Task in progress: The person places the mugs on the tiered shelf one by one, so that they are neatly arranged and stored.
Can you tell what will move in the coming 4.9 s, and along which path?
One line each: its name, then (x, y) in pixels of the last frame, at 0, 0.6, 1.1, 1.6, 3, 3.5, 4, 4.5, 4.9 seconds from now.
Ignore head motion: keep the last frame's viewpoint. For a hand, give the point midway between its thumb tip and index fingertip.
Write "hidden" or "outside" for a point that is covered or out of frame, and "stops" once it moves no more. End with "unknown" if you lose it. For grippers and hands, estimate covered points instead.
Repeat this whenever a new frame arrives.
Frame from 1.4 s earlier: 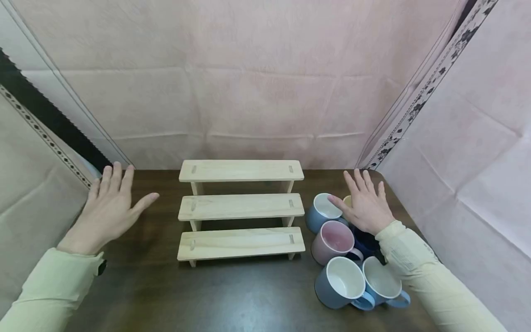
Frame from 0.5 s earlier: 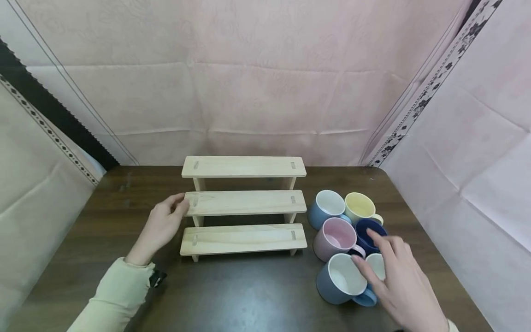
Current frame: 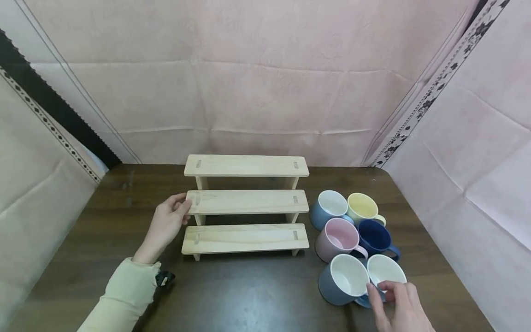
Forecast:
light blue mug: (344, 280) (344, 280) (340, 279) (336, 280) (313, 253) (285, 210) (264, 174) (240, 152) (230, 147)
right hand: (372, 286) (365, 292) (360, 293) (351, 294) (333, 267) (306, 218) (280, 179) (255, 155) (244, 149)

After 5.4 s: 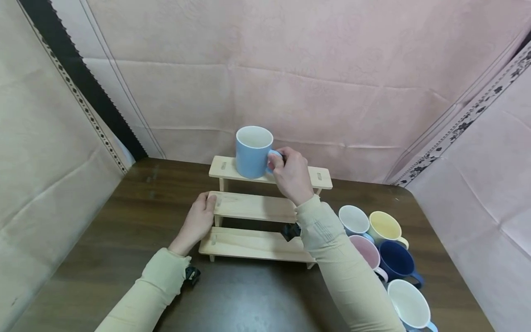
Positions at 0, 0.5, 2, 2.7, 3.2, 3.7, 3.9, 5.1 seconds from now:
light blue mug: (408, 304) (408, 304) (408, 304) (407, 309) (405, 311) (420, 274) (401, 231) (307, 157)
right hand: (269, 156) (280, 160) (428, 315) unknown

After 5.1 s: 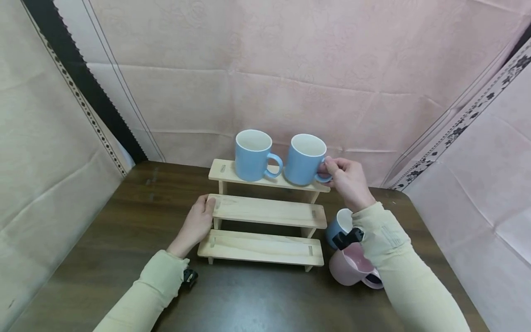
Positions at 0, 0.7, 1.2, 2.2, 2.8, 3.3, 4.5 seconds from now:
right hand: (320, 161) (316, 162) (316, 163) (393, 226) (404, 281) (381, 280) (364, 276)

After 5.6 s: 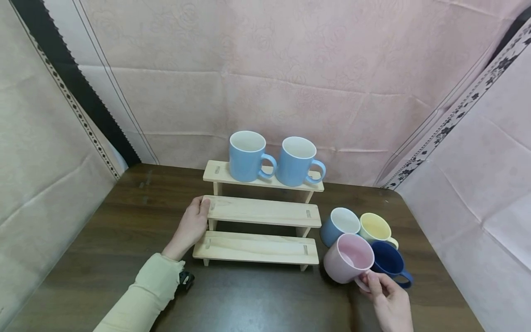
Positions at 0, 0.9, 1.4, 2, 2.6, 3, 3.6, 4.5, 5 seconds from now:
pink mug: (348, 258) (317, 217) (276, 204) (250, 200) stops
right hand: (364, 274) (334, 228) (293, 210) (266, 204) (260, 202) (260, 202) (292, 206) (411, 254) (406, 266)

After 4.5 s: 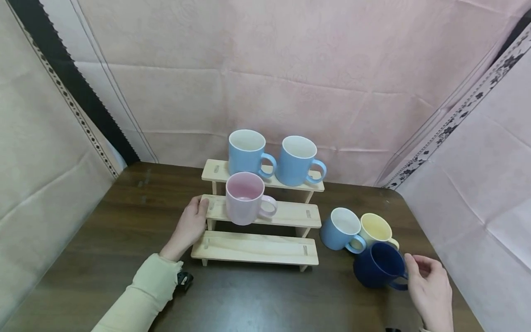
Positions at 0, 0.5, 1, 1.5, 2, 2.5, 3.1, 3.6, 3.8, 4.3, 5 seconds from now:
dark blue mug: (379, 265) (380, 265) (379, 265) (378, 266) (375, 268) (379, 258) (347, 227) (309, 208) (303, 205) (298, 204) (297, 203)
right hand: (412, 256) (407, 268) (396, 270) (397, 275) (394, 279) (400, 269) (369, 236) (328, 211) (321, 209) (316, 206) (315, 202)

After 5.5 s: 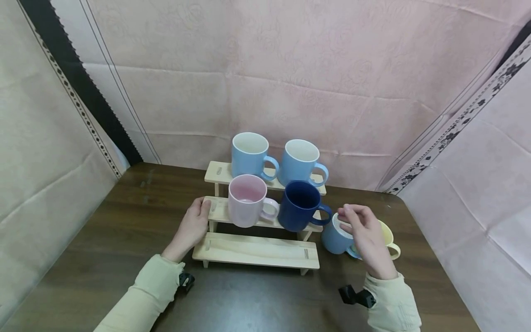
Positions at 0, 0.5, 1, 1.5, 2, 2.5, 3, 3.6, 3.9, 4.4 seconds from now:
light blue mug: (337, 236) (337, 236) (337, 236) (337, 236) (341, 236) (342, 237) (343, 239) (356, 250) (353, 253) (301, 252)
right hand: (344, 206) (380, 234) (366, 245) (362, 247) (356, 249) (351, 248) (351, 248) (365, 259) (365, 265) (318, 264)

